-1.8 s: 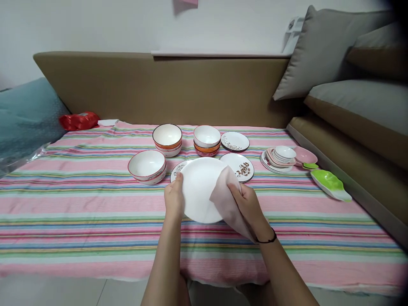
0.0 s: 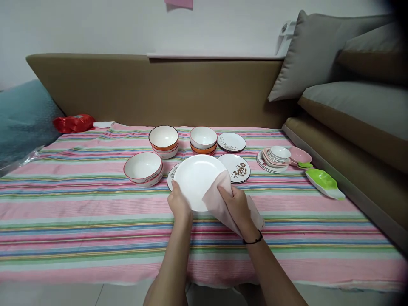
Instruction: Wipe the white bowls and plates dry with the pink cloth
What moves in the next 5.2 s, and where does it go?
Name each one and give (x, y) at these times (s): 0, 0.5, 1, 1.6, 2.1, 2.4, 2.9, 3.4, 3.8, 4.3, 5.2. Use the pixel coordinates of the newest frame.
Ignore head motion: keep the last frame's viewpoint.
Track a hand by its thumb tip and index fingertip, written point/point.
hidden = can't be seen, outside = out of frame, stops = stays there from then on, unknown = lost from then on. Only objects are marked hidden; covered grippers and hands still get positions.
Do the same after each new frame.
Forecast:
plain white plate: (201, 183) (216, 202) (212, 207) (209, 206) (208, 212) (208, 210) (210, 202) (209, 187) (216, 201) (212, 231) (221, 179)
pink cloth: (224, 202) (234, 204) (230, 204) (232, 205) (232, 211) (230, 208) (232, 207) (232, 210) (240, 211) (233, 218) (238, 208)
left hand: (175, 179)/(185, 183) (197, 178)/(198, 194) (197, 180)/(198, 194) (194, 180)/(198, 193) (196, 183)/(196, 199) (195, 182)/(195, 198) (191, 178)/(195, 191) (184, 178)/(193, 186) (200, 177)/(194, 194) (213, 195)/(203, 209) (195, 173)/(203, 178)
right hand: (221, 186)/(229, 197) (234, 182)/(241, 192) (226, 186)/(230, 182) (238, 181)/(239, 176) (228, 186)/(231, 197) (222, 188)/(222, 189) (230, 183)/(230, 192) (231, 188)/(227, 191) (234, 183)/(233, 187) (217, 195)/(224, 205) (240, 181)/(237, 181)

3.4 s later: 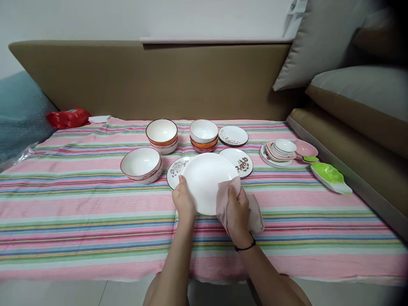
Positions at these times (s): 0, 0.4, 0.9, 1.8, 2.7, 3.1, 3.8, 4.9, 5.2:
plain white plate: (210, 184) (217, 198) (213, 230) (222, 175) (209, 181) (207, 176) (218, 226) (213, 187) (210, 185)
pink cloth: (233, 207) (242, 208) (235, 216) (240, 205) (233, 201) (231, 203) (238, 215) (236, 204) (230, 204)
left hand: (183, 174)/(193, 183) (199, 173)/(194, 191) (214, 192)/(203, 207) (195, 170)/(203, 174) (181, 170)/(191, 175) (179, 171)/(189, 174) (215, 189)/(210, 204) (183, 180)/(191, 178) (181, 189)/(190, 180)
right hand: (232, 184)/(229, 187) (236, 179)/(234, 183) (218, 192)/(225, 202) (243, 177)/(239, 177) (232, 178)/(228, 177) (228, 180)/(226, 181) (224, 193)/(223, 197) (242, 176)/(234, 175) (238, 184)/(233, 179)

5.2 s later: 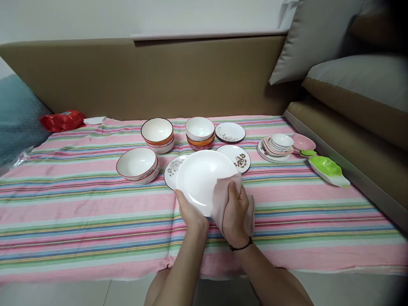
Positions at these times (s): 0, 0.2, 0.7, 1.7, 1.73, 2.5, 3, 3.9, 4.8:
plain white plate: (207, 184) (211, 180) (225, 199) (202, 174) (202, 174) (214, 187) (216, 187) (213, 184) (215, 189)
pink cloth: (226, 201) (228, 201) (248, 203) (223, 202) (222, 202) (238, 199) (226, 187) (227, 195) (224, 196)
left hand: (177, 188)/(187, 179) (183, 188)/(192, 179) (192, 173)/(204, 177) (175, 179)/(189, 169) (174, 179)/(188, 169) (188, 173)/(197, 177) (191, 173)/(200, 179) (187, 172)/(197, 175) (191, 173)/(202, 177)
right hand: (234, 181)/(230, 177) (239, 177)/(234, 174) (242, 178)/(236, 175) (218, 187)/(222, 174) (216, 188)/(220, 176) (248, 172)/(243, 177) (206, 201)/(196, 186) (206, 196)/(207, 173) (208, 192)/(210, 172)

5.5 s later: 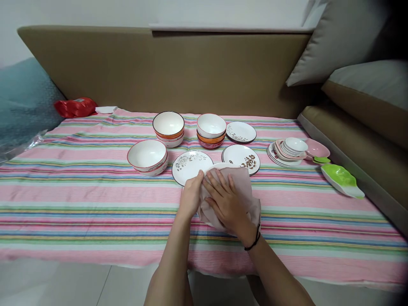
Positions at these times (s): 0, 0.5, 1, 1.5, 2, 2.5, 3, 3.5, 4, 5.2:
plain white plate: (224, 194) (216, 182) (203, 173) (230, 188) (232, 192) (224, 186) (225, 187) (226, 186) (227, 188) (220, 192)
pink cloth: (229, 197) (235, 200) (231, 204) (234, 198) (234, 196) (232, 198) (234, 201) (228, 205) (227, 206) (231, 210)
left hand: (203, 170)/(211, 175) (191, 167)/(200, 173) (174, 168)/(184, 167) (203, 168)/(212, 170) (203, 172)/(210, 172) (197, 172)/(206, 170) (197, 171)/(205, 171) (198, 171)/(207, 173) (200, 171)/(210, 175) (198, 171)/(207, 176)
right hand: (207, 198)/(200, 180) (213, 192)/(221, 173) (203, 205)/(193, 190) (212, 190)/(208, 171) (212, 186)/(217, 167) (210, 191)/(199, 178) (215, 187)/(206, 175) (219, 185)/(212, 183) (217, 188)/(207, 179) (234, 180)/(226, 179)

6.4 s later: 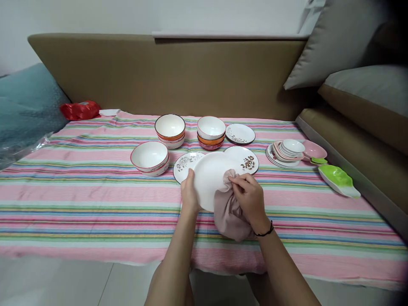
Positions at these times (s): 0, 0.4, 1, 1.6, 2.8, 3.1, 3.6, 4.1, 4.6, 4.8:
plain white plate: (218, 182) (221, 182) (216, 181) (215, 181) (234, 194) (227, 194) (203, 175) (225, 183) (235, 196) (226, 189)
pink cloth: (231, 209) (227, 218) (228, 215) (227, 215) (227, 210) (235, 206) (228, 216) (225, 218) (232, 203) (237, 206)
left hand: (192, 168)/(202, 170) (194, 168)/(205, 170) (190, 169)/(201, 169) (188, 170)/(199, 170) (211, 173)/(220, 178) (206, 172)/(214, 177) (176, 171)/(186, 167) (197, 171)/(208, 173) (219, 177)/(223, 183) (207, 173)/(212, 178)
right hand: (235, 182)/(228, 180) (217, 192)/(210, 195) (221, 191)/(213, 192) (217, 191)/(211, 192) (223, 184)/(217, 185) (238, 178)/(233, 176) (223, 190)/(217, 193) (211, 190)/(204, 191) (239, 175)/(233, 174) (244, 175)/(238, 174)

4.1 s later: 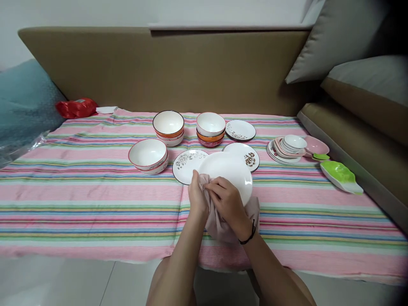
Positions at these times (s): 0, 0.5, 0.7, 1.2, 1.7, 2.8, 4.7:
plain white plate: (225, 181) (234, 194) (226, 187) (205, 171) (237, 193) hidden (245, 241)
pink cloth: (224, 216) (232, 201) (237, 203) (218, 216) (227, 210) (220, 217) (263, 280)
left hand: (195, 168)/(208, 171) (218, 175)/(223, 181) (206, 171)/(212, 175) (180, 165)/(190, 163) (212, 168)/(220, 178) unknown
right hand: (211, 188)/(203, 189) (239, 172)/(232, 171) (244, 172)/(238, 171) (212, 188)/(205, 190) (228, 178)/(220, 180) (209, 187)/(202, 192) (233, 231)/(234, 200)

